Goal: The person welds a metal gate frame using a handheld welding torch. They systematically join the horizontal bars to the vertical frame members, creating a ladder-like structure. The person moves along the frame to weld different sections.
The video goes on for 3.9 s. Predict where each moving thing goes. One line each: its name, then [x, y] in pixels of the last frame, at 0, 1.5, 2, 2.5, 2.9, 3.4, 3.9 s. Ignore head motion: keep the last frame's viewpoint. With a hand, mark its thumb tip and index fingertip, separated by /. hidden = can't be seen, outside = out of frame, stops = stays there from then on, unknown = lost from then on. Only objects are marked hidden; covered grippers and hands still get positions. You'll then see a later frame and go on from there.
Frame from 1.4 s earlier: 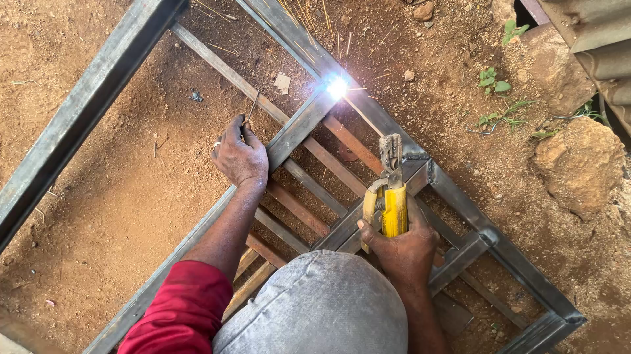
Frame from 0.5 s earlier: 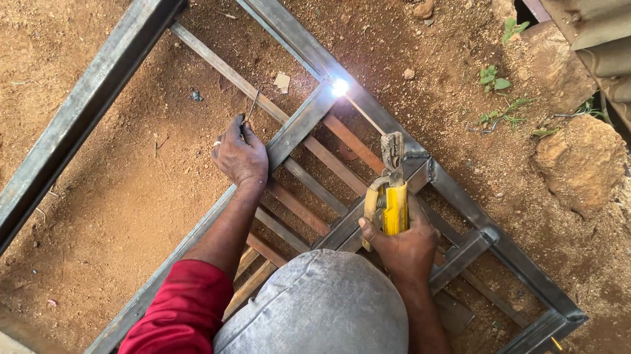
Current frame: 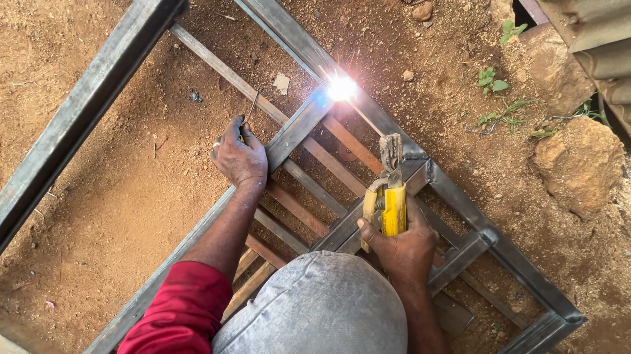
yellow electrode holder with welding rod: [391, 197] [417, 214] [441, 273] [434, 333] [411, 307] [404, 303] [403, 302]
left hand: [246, 127]/[240, 118] [245, 131]/[244, 121] [245, 130]/[243, 120] [247, 132]/[247, 123] [237, 121]/[239, 109] [238, 118]/[241, 104] [238, 116]/[239, 103]
right hand: [362, 224]/[394, 195] [387, 235]/[409, 209] [420, 308]/[441, 265] [411, 350]/[423, 327] [387, 321]/[409, 303] [379, 317]/[393, 301] [383, 317]/[388, 302]

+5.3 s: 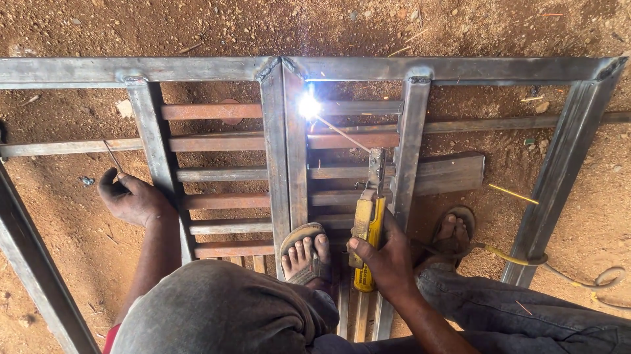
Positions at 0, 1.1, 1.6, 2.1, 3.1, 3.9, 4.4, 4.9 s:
yellow electrode holder with welding rod: [371, 211] [380, 216] [371, 234] [365, 234] [366, 232] [369, 229] [367, 231] [366, 225]
right hand: [354, 242]/[362, 213] [359, 248]/[368, 221] [350, 269]/[363, 243] [344, 272]/[364, 236] [344, 272]/[366, 235] [347, 267]/[365, 234] [345, 270]/[364, 236] [346, 263]/[367, 225]

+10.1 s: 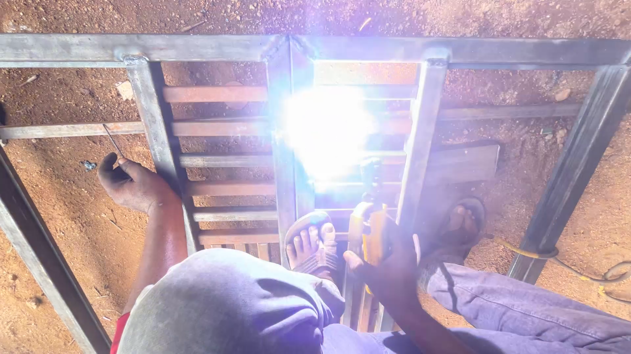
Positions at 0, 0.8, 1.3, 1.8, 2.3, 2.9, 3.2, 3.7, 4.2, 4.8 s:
yellow electrode holder with welding rod: [370, 218] [366, 215] [373, 215] [367, 213] [386, 216] [447, 244] [490, 197] [473, 235] [531, 254] [493, 232]
short welding rod stub: [113, 141] [115, 141] [118, 143] [117, 141] [119, 143] [157, 224] [158, 226] [158, 229] hidden hidden
left hand: [125, 165]/[115, 158] [126, 161]/[116, 156] [129, 162]/[117, 155] [128, 161]/[119, 156] [131, 163]/[120, 156] [157, 237]/[150, 230] [145, 190]/[140, 180] [165, 241]/[158, 233] [283, 218]/[272, 210] [307, 242]/[311, 238]
right hand: [349, 254]/[379, 214] [345, 254]/[365, 221] [348, 251]/[368, 216] [344, 254]/[366, 219] [360, 248]/[379, 219] [429, 288]/[439, 242] [461, 230]/[477, 202] [456, 265]/[465, 229] [382, 242]/[391, 210] [409, 234]/[420, 194]

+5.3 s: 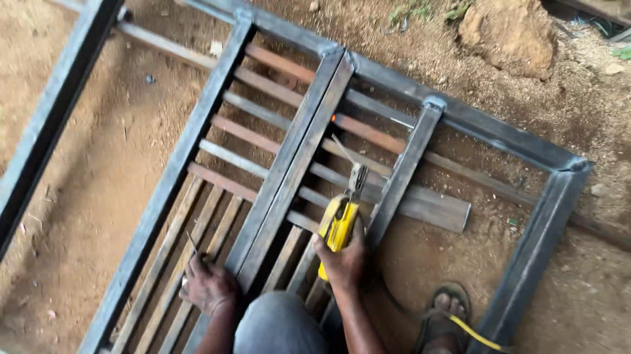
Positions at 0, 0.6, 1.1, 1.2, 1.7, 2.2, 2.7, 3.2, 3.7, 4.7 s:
yellow electrode holder with welding rod: [343, 214] [339, 212] [339, 209] [338, 210] [338, 208] [337, 209] [336, 208] [334, 208] [335, 208] [323, 232]
short welding rod stub: [192, 243] [194, 234] stops
right hand: [315, 231]/[347, 202] [308, 231]/[347, 203] [309, 228]/[347, 201] [309, 229]/[344, 202] [311, 228]/[342, 201] [310, 229]/[342, 202] [309, 229]/[343, 201] [306, 230]/[337, 205] [307, 230]/[340, 203] [292, 252]/[333, 224]

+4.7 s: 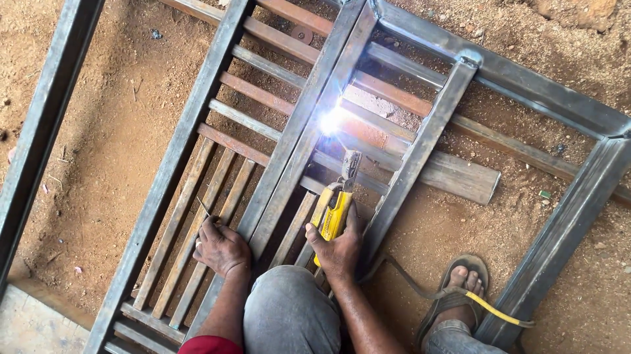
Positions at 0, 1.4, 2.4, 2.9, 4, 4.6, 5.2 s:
yellow electrode holder with welding rod: [336, 205] [334, 204] [332, 204] [330, 204] [330, 222] stops
right hand: [304, 226]/[347, 196] [304, 227]/[342, 198] [301, 227]/[342, 198] [300, 227]/[341, 197] [303, 246]/[336, 216] stops

